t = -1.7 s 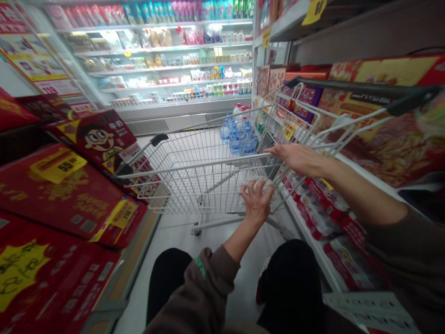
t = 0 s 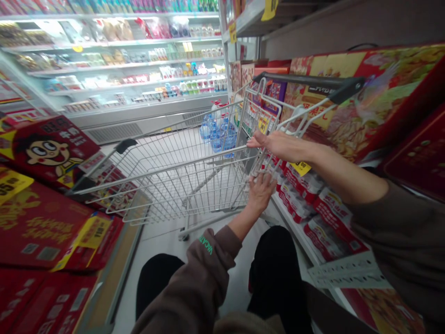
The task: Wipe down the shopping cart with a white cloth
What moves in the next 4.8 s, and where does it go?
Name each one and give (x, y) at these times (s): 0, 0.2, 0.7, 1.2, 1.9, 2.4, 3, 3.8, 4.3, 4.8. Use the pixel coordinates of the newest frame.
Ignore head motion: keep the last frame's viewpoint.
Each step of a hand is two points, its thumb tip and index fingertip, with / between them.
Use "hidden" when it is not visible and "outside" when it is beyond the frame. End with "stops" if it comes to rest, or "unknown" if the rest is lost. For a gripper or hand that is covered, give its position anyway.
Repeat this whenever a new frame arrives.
white cloth: (261, 179) (272, 164) (271, 175) (270, 180) (270, 176) (286, 155) (274, 171) (266, 183) (256, 184) (247, 194)
left hand: (269, 183)/(275, 179) (282, 174)/(291, 168) (285, 179)/(288, 177) (281, 186)/(285, 185) (280, 180)/(285, 178) (298, 166)/(302, 161) (287, 177)/(289, 176) (277, 189)/(280, 189) (266, 189)/(271, 188) (255, 201)/(262, 198)
right hand: (254, 132)/(246, 150) (252, 135)/(246, 150) (253, 136)/(246, 151) (301, 101)/(267, 122) (329, 97)/(299, 107) (330, 99)/(298, 111) (335, 100)/(300, 112) (332, 102)/(301, 112) stops

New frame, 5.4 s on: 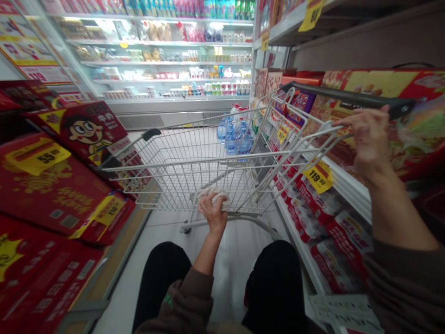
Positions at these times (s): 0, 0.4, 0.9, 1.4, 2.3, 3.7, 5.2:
white cloth: (212, 199) (218, 192) (210, 184) (211, 188) (203, 190) (160, 197) (141, 216)
left hand: (219, 207)/(225, 200) (226, 201)/(231, 196) (218, 193)/(224, 182) (215, 199)/(223, 187) (209, 203)/(217, 191) (167, 201)/(168, 193) (134, 220)/(135, 206)
right hand: (367, 130)/(330, 128) (312, 150)/(314, 132) (262, 159)/(260, 153) (260, 158)/(261, 156) (264, 161)/(263, 158) (268, 167)/(270, 161) (272, 169)/(277, 160)

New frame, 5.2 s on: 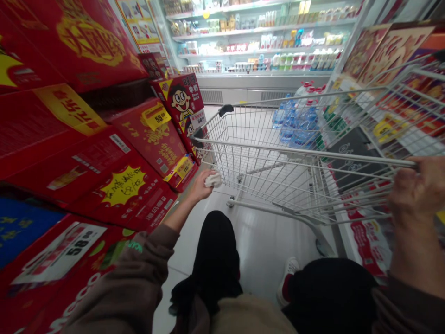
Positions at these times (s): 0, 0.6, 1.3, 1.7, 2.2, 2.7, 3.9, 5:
white cloth: (213, 179) (210, 175) (215, 169) (216, 168) (221, 172) (230, 174) (242, 174) (271, 187)
left hand: (208, 180)/(210, 169) (209, 177)/(208, 165) (220, 174)/(212, 162) (223, 175)/(216, 162) (226, 178)/(220, 165) (233, 179)/(228, 165) (245, 179)/(239, 166) (270, 190)/(270, 177)
right hand: (402, 177)/(402, 165) (400, 182)/(403, 164) (398, 177)/(404, 166) (398, 178)/(400, 165) (402, 177)/(402, 168) (288, 166)/(297, 143) (278, 176)/(283, 156) (291, 184)/(292, 162)

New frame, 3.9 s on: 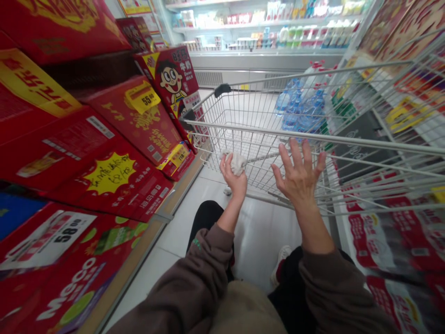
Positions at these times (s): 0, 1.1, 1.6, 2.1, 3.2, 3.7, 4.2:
white cloth: (236, 164) (266, 179) (282, 185) (287, 185) (338, 200) (349, 196) (321, 189)
left hand: (239, 170)/(232, 156) (266, 182)/(266, 168) (281, 187)/(283, 173) (288, 190)/(292, 176) (335, 208)/(353, 196) (360, 215)/(371, 211) (329, 203)/(341, 200)
right hand: (274, 168)/(281, 145) (288, 177)/(290, 152) (300, 175)/(307, 150) (327, 185)/(323, 154) (427, 211)/(407, 169) (444, 216)/(420, 171) (444, 216)/(415, 171)

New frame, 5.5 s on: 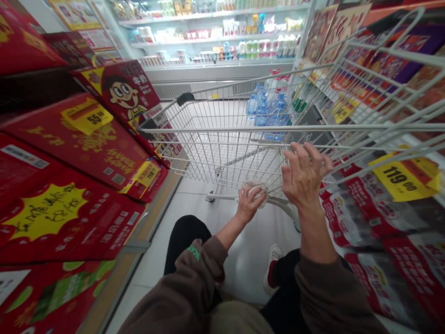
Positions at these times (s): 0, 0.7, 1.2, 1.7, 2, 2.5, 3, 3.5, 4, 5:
white cloth: (254, 192) (237, 188) (230, 188) (227, 184) (225, 187) (224, 187) (220, 181) (218, 180) (208, 173) (195, 170)
left hand: (261, 197)/(266, 195) (246, 193)/(250, 189) (238, 190)/(243, 187) (235, 188)/(240, 184) (231, 189)/(237, 185) (231, 190)/(236, 185) (226, 187)/(231, 184) (223, 188)/(229, 185) (213, 181)/(218, 178) (197, 179)/(205, 175)
right hand: (282, 168)/(282, 152) (252, 170)/(253, 148) (245, 164)/(249, 151) (246, 164)/(248, 147) (249, 164)/(248, 151) (250, 164)/(250, 156) (250, 164)/(249, 157) (252, 165)/(251, 158) (252, 165)/(250, 157) (216, 185)/(214, 170)

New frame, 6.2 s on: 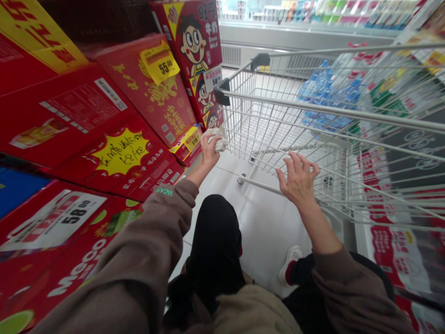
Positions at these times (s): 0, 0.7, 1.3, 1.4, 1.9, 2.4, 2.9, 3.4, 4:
white cloth: (215, 139) (230, 156) (230, 148) (235, 151) (256, 165) (253, 163) (255, 164) (251, 163) (279, 180)
left hand: (218, 148)/(221, 138) (228, 159)/(230, 149) (237, 157)/(232, 148) (239, 158)/(235, 148) (253, 167)/(251, 157) (252, 167)/(249, 158) (253, 176)/(259, 159) (253, 174)/(255, 159) (274, 184)/(276, 172)
right hand: (278, 171)/(282, 160) (277, 172)/(284, 162) (279, 172)/(283, 163) (280, 172)/(284, 163) (286, 172)/(285, 163) (288, 173)/(285, 166) (289, 173)/(285, 166) (289, 173)/(285, 167) (297, 179)/(289, 169)

